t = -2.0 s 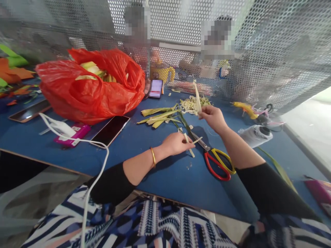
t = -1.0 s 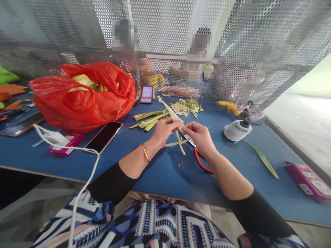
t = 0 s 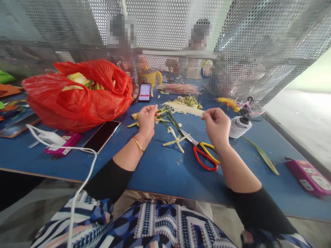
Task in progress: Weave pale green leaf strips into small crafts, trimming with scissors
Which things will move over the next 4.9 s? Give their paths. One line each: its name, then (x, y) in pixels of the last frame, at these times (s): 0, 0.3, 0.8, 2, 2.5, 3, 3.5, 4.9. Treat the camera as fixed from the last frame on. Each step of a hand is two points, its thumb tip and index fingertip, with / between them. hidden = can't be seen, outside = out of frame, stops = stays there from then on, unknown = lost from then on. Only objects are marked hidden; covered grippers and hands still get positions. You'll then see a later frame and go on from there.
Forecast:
pale wide leaf strip: (185, 110) (185, 114) (173, 108) (171, 113) (171, 107) (174, 113) (186, 127) (178, 107)
scissors with red and yellow handles: (201, 149) (201, 149) (201, 149) (201, 149) (201, 149) (201, 149) (201, 149) (201, 123)
left hand: (158, 104)/(156, 108) (183, 113)/(184, 122) (179, 117)/(178, 119) (173, 121)/(171, 121) (176, 118)/(173, 119) (182, 126)/(176, 129) (189, 124)/(188, 129) (176, 108)/(174, 110)
right hand: (205, 114)/(204, 117) (199, 119)/(192, 121) (188, 119)/(187, 123) (230, 101)/(227, 107) (199, 113)/(196, 108) (182, 131)/(178, 135) (194, 128)/(190, 134) (191, 126)/(192, 124)

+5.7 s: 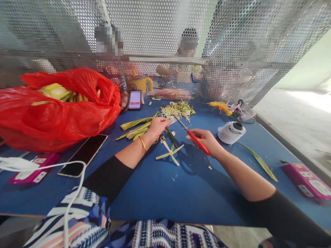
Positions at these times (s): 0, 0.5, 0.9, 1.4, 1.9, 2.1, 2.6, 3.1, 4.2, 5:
pale wide leaf strip: (172, 120) (176, 119) (175, 141) (171, 127) (178, 118) (161, 130) (164, 127) (171, 121) stops
scissors with red and yellow handles: (194, 138) (196, 145) (197, 155) stops
left hand: (173, 121)/(171, 124) (177, 119)/(174, 123) (172, 140)/(169, 141) (161, 122)/(155, 121) (171, 124)/(169, 131) (180, 135)/(178, 141) (178, 135)/(172, 137) (181, 140)/(176, 139) (184, 141)/(177, 140) (179, 141)/(177, 139)
right hand: (183, 136)/(184, 136) (189, 132)/(190, 133) (183, 139)/(180, 134) (195, 131)/(194, 126) (195, 128)/(196, 122) (182, 139)/(184, 131) (178, 146)/(174, 145) (179, 142)/(175, 145) (179, 140)/(185, 134) (181, 141)/(177, 143)

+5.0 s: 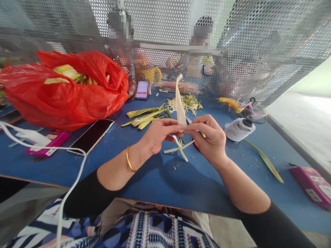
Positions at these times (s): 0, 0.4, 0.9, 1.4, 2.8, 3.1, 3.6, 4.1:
pale wide leaf strip: (180, 107) (180, 111) (182, 109) (181, 109) (188, 109) (187, 108) (181, 107) (181, 108)
left hand: (185, 128)/(183, 127) (185, 128)/(182, 128) (185, 129)/(182, 127) (188, 129)/(184, 127) (194, 133)/(186, 128) (190, 129)/(184, 126) (187, 127)/(181, 125) (186, 128)/(182, 126)
right hand: (187, 129)/(183, 131) (186, 130)/(182, 133) (186, 129)/(186, 133) (186, 130)/(191, 124) (186, 129)/(194, 126) (187, 128)/(193, 126) (188, 129)/(185, 128) (190, 127)/(184, 131)

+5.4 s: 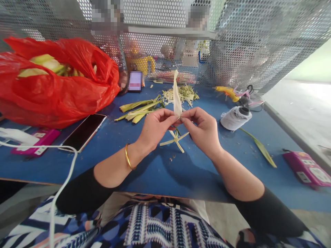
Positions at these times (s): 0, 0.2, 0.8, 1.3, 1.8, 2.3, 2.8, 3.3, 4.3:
right hand: (183, 120)/(183, 120) (183, 120)/(185, 119) (183, 119)/(182, 120) (182, 118)/(178, 123) (182, 119)/(183, 120) (182, 118)/(189, 116) (180, 119)/(178, 121) (179, 120)/(180, 121) (178, 119)/(181, 121)

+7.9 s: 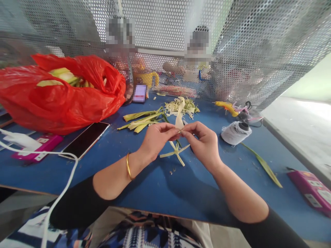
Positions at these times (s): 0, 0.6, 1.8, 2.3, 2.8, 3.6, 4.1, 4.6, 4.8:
pale wide leaf strip: (179, 117) (175, 118) (181, 120) (185, 127) (180, 122) (177, 121) (184, 123) stops
left hand: (183, 130)/(179, 131) (181, 128)/(178, 131) (180, 130)/(179, 133) (184, 137)/(182, 138) (182, 132)/(178, 134) (179, 131)/(176, 130) (182, 131)/(179, 131) (184, 130)/(180, 133) (181, 129)/(177, 131)

